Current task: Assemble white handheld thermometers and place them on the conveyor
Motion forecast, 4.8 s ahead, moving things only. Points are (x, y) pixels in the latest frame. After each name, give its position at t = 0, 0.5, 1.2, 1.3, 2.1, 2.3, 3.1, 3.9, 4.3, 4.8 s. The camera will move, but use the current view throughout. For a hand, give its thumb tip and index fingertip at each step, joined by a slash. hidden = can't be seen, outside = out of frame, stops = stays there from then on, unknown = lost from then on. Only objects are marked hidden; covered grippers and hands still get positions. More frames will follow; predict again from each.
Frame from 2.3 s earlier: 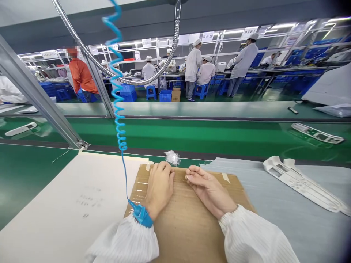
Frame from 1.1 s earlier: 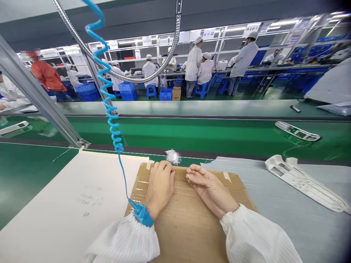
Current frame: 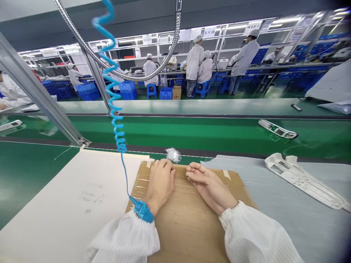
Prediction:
left hand: (173, 169)/(175, 172) (173, 170)/(175, 173) (172, 170)/(175, 173) (172, 169)/(175, 172) (171, 167)/(174, 171) (170, 167)/(173, 171) (168, 166)/(172, 169) (168, 167)/(173, 168) (180, 169)/(184, 160) (178, 170)/(181, 165)

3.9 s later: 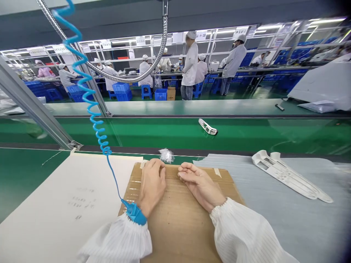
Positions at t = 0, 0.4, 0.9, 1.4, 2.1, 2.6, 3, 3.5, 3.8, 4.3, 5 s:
white thermometer body: (207, 127) (207, 127) (207, 127) (187, 128) (174, 166) (137, 153) (139, 152) (142, 152) (151, 153) (157, 154) (172, 156)
white thermometer front cover: (282, 175) (282, 175) (282, 175) (282, 175) (282, 175) (282, 175) (282, 175) (268, 168) (270, 167) (201, 153) (178, 165)
left hand: (161, 168)/(165, 168) (173, 168)/(177, 160) (171, 170)/(174, 165) (173, 172)/(175, 167) (177, 169)/(179, 167) (145, 154)/(148, 156) (146, 152)/(148, 155) (155, 151)/(154, 152) (163, 154)/(160, 153) (169, 157)/(167, 154) (173, 161)/(177, 153)
right hand: (180, 173)/(182, 166) (180, 173)/(181, 167) (181, 171)/(182, 165) (190, 133)/(190, 131) (194, 150)/(190, 145) (176, 150)/(178, 156) (172, 156)/(165, 156) (278, 169)/(277, 169) (274, 170)/(280, 170) (206, 152)/(206, 150) (191, 160)/(185, 152)

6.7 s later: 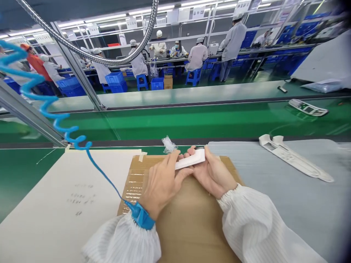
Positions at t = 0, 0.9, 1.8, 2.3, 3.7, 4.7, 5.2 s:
white thermometer body: (188, 159) (196, 164) (188, 159) (200, 170) (179, 162) (169, 185) (172, 176)
white thermometer front cover: (189, 161) (199, 166) (190, 161) (202, 172) (179, 164) (166, 187) (169, 176)
left hand: (189, 169)/(183, 153) (194, 173)/(190, 162) (191, 168)/(186, 156) (204, 181)/(196, 168) (189, 162)/(188, 158) (168, 148)/(179, 162) (166, 148)/(183, 159)
right hand: (202, 144)/(195, 148) (206, 143)/(201, 151) (198, 144)/(194, 150) (203, 145)/(205, 158) (192, 153)/(179, 147) (180, 161)/(171, 152) (185, 158)/(177, 152)

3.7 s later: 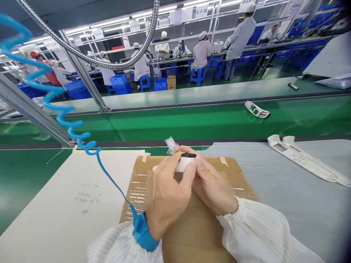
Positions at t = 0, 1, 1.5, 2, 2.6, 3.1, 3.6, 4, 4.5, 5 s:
white thermometer body: (182, 163) (174, 187) (170, 181) (136, 124) (69, 129) stops
white thermometer body: (257, 110) (257, 110) (257, 110) (257, 110) (257, 110) (257, 110) (257, 110) (193, 114) (187, 129) (176, 161)
white thermometer front cover: (182, 166) (171, 189) (167, 181) (136, 123) (68, 129) stops
crumpled wad of clear plastic film: (172, 145) (172, 145) (172, 145) (172, 145) (170, 135) (177, 150) (173, 150) stops
left hand: (192, 163)/(191, 159) (171, 149)/(182, 163) (169, 149)/(187, 160) (140, 128)/(137, 121) (167, 134)/(169, 136) (170, 148)/(174, 148) (169, 161)/(171, 154) (165, 162)/(168, 159) (168, 157)/(165, 145) (178, 165)/(184, 160)
right hand: (196, 154)/(182, 149) (183, 163)/(175, 153) (188, 159)/(180, 153) (197, 148)/(192, 147) (194, 151)/(191, 148) (192, 152)/(190, 149) (191, 154)/(190, 152) (197, 122)/(194, 118) (199, 114)/(195, 113) (190, 154)/(188, 155)

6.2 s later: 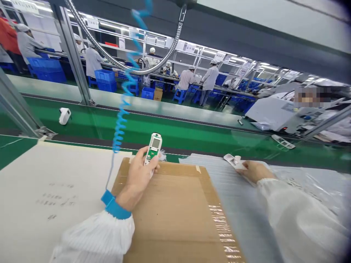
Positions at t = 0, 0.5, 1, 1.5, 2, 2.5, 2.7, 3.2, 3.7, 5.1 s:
white thermometer body: (153, 150) (163, 158) (162, 151) (186, 160) (187, 162) (175, 168) (184, 163) (183, 163) (143, 134) (108, 121)
white thermometer front cover: (237, 164) (176, 163) (174, 162) (182, 163) (184, 164) (171, 171) (182, 166) (180, 164) (143, 133) (107, 120)
left hand: (164, 155)/(157, 149) (175, 167)/(164, 154) (156, 151)/(157, 150) (174, 170)/(176, 158) (175, 172)/(171, 161) (179, 171)/(177, 159) (177, 173)/(169, 154) (163, 161)/(165, 179) (139, 138)/(137, 134) (151, 157)/(152, 153)
right hand: (238, 165)/(248, 168) (171, 156)/(173, 147) (181, 161)/(176, 152) (186, 156)/(177, 154) (188, 151)/(179, 156) (175, 158)/(168, 163) (185, 153)/(179, 158) (190, 152)/(179, 152) (190, 152)/(182, 153) (183, 157)/(182, 155)

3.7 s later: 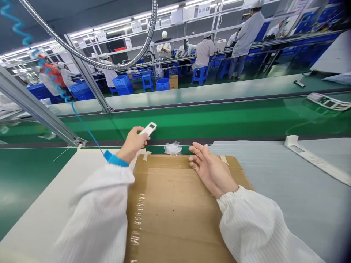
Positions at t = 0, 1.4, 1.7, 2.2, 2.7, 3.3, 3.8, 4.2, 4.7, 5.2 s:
white thermometer body: (147, 131) (110, 125) stops
white thermometer body: (328, 102) (328, 102) (328, 102) (328, 102) (328, 102) (328, 102) (253, 107) (237, 120) (186, 161) (156, 150)
white thermometer front cover: (147, 131) (110, 125) stops
left hand: (147, 135)/(146, 132) (162, 153)/(163, 149) (165, 156)/(167, 152) (164, 156)/(166, 153) (163, 155)/(166, 152) (165, 153)/(167, 151) (168, 152)/(170, 151) (171, 153)/(174, 152) (189, 163)/(192, 159) (167, 154)/(170, 153)
right hand: (204, 143)/(195, 145) (195, 150)/(196, 147) (194, 164)/(195, 147) (195, 164)/(197, 148) (193, 161)/(195, 148) (202, 151)/(200, 142) (258, 112)/(259, 110) unknown

